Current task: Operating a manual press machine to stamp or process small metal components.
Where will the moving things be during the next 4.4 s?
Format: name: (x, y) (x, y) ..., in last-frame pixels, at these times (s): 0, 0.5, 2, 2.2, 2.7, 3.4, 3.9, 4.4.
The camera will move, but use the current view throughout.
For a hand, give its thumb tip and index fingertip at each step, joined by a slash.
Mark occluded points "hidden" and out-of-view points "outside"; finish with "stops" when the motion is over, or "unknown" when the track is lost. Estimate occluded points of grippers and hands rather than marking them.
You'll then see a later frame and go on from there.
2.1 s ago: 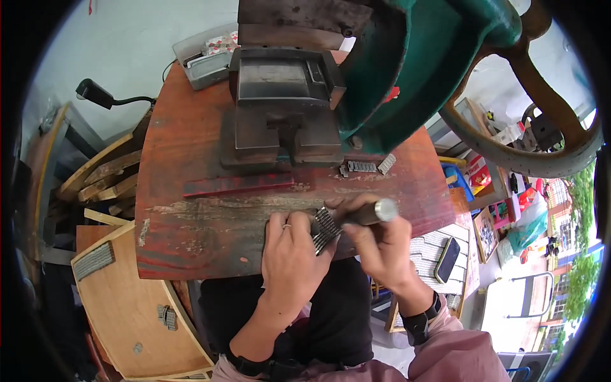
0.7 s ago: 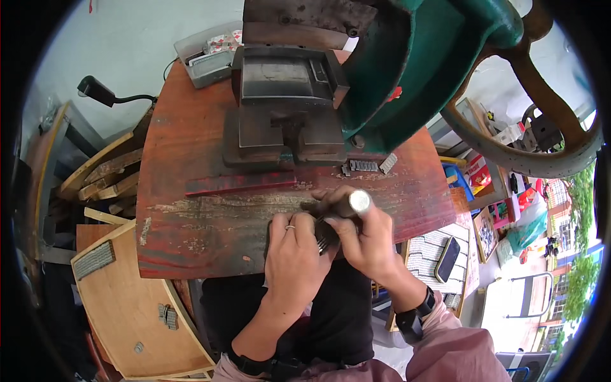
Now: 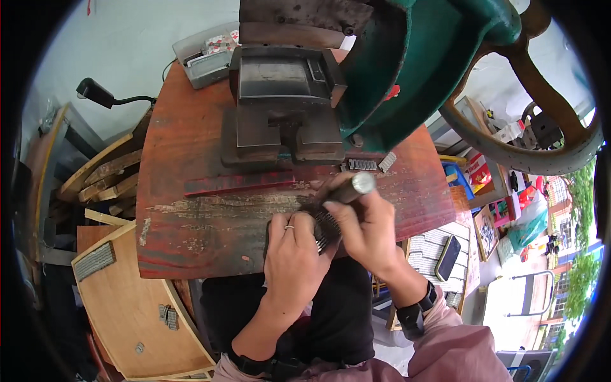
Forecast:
steel cylindrical rod: (349, 191) (364, 216) (225, 345) (136, 352) (131, 370) hidden hidden hidden
block of small metal strips: (326, 229) (326, 230) (307, 245) (307, 245) (307, 245) (324, 228) (302, 222) (308, 219)
left hand: (330, 239)/(312, 222) (332, 239)/(313, 225) (245, 344)/(230, 330) (167, 341)/(163, 337) (155, 339)/(141, 333) (299, 243)/(294, 208) (272, 231)/(279, 211) (278, 230)/(284, 209)
right hand: (328, 207)/(333, 187) (349, 226)/(350, 209) (293, 345)/(288, 317) (329, 304)/(324, 283) (350, 242)/(338, 195) (334, 256)/(343, 215) (419, 315)/(426, 310) (416, 312)/(421, 308)

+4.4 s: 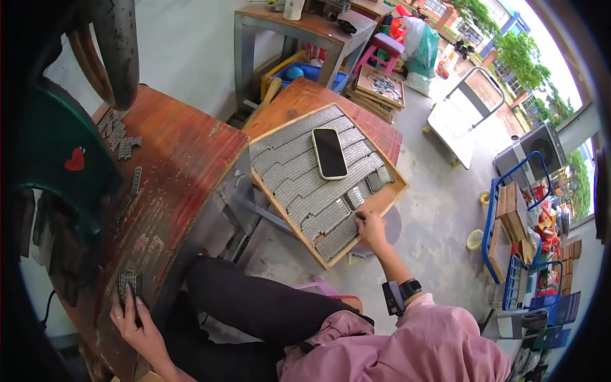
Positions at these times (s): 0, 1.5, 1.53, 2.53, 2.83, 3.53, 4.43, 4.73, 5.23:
block of small metal strips: (130, 285) (129, 293) (129, 295) (217, 247) (372, 205) (363, 209) hidden hidden hidden
left hand: (134, 302)/(125, 287) (151, 297)/(111, 282) (152, 298)/(111, 283) (141, 304)/(103, 298) (131, 305)/(101, 302) (126, 305)/(103, 301) (141, 331)/(128, 330) outside outside
right hand: (357, 221)/(358, 213) (236, 279)/(218, 252) (210, 286)/(184, 259) (242, 260)/(213, 220) (371, 215)/(373, 199) (361, 219)/(368, 203) (359, 218)/(362, 206) (295, 233)/(290, 222) (225, 315)/(213, 313)

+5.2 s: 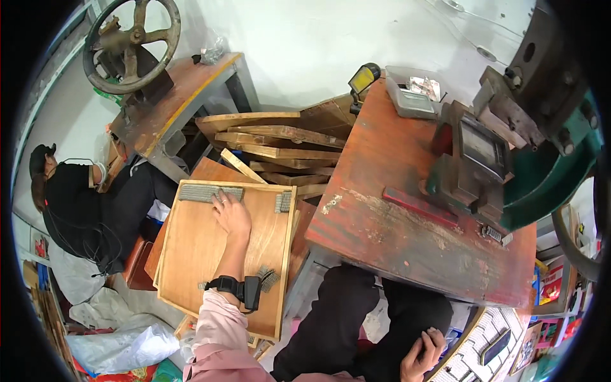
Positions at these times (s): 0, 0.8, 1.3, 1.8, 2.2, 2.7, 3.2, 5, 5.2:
block of small metal strips: (230, 195) (269, 202) (243, 202) (444, 261) (455, 262) (448, 261) (444, 260) (486, 136) (486, 136)
flat red bar: (421, 209) (421, 209) (421, 209) (421, 209) (421, 209) (421, 209) (421, 209) (463, 148) (461, 145)
left hand: (240, 200)/(229, 195) (275, 210)/(260, 199) (241, 210)/(240, 196) (421, 272)/(438, 239) (433, 276)/(450, 236) (425, 274)/(446, 230) (424, 274)/(445, 227) (460, 150)/(454, 131) (465, 148)/(447, 122)
right hand: (423, 337)/(429, 330) (413, 344)/(416, 337) (456, 328)/(467, 320) (440, 275)/(459, 234) (477, 259)/(469, 233) (445, 274)/(469, 233) (440, 277)/(454, 243) (469, 256)/(484, 240) (469, 256)/(483, 242)

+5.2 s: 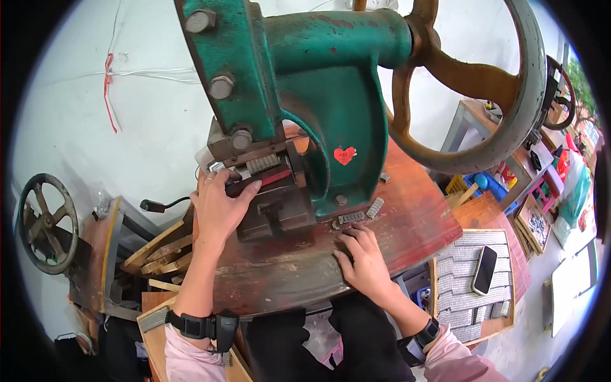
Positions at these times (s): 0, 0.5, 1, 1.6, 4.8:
flat red bar: (260, 181) (259, 177) (262, 177) (265, 177) (252, 213)
left hand: (255, 186)/(235, 177) (255, 180)/(236, 165) (258, 182)/(240, 166) (262, 183)/(243, 167) (243, 225)/(227, 215)

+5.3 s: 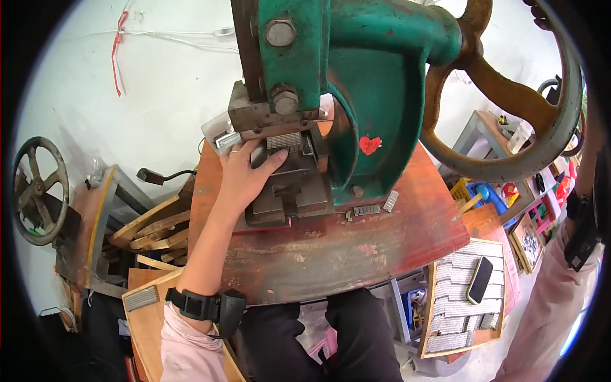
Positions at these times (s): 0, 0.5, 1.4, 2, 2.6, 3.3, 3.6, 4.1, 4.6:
steel cylindrical rod: hidden hidden (183, 371) (209, 373) (333, 287) (335, 246) (289, 243) (283, 241) (283, 248)
block of small metal strips: (284, 142) (275, 161) outside outside (267, 302) (301, 271) stops
left hand: (280, 158)/(261, 137) (290, 173)/(260, 158) outside outside (283, 306)/(256, 298) (311, 281)/(294, 252) (313, 278)/(284, 250) (314, 278)/(286, 257) (314, 279)/(288, 256)

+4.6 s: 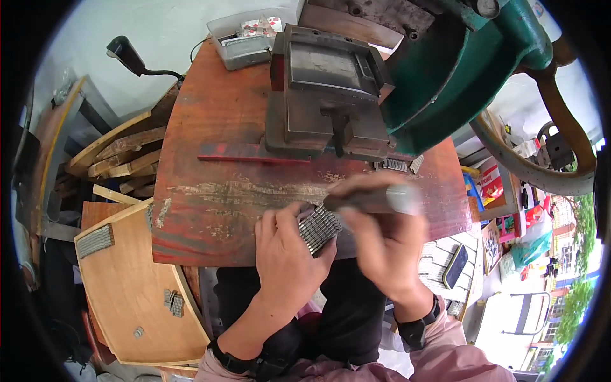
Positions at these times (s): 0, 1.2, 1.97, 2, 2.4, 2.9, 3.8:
steel cylindrical rod: (370, 201) (389, 225) (388, 223) (371, 222) (349, 221) (371, 216) (403, 260)
block of small metal strips: (318, 229) (319, 229) (320, 227) (319, 227) (316, 230) (319, 227) (323, 218)
left hand: (326, 237)/(304, 204) (326, 238)/(303, 204) (327, 238)/(305, 204) (327, 238)/(304, 203) (327, 236)/(305, 203) (327, 236)/(305, 204) (328, 230)/(323, 195)
right hand: (338, 208)/(356, 176) (358, 230)/(373, 205) (348, 223)/(357, 200) (343, 226)/(351, 201) (332, 232)/(340, 205) (343, 225)/(350, 201) (405, 259)/(404, 245)

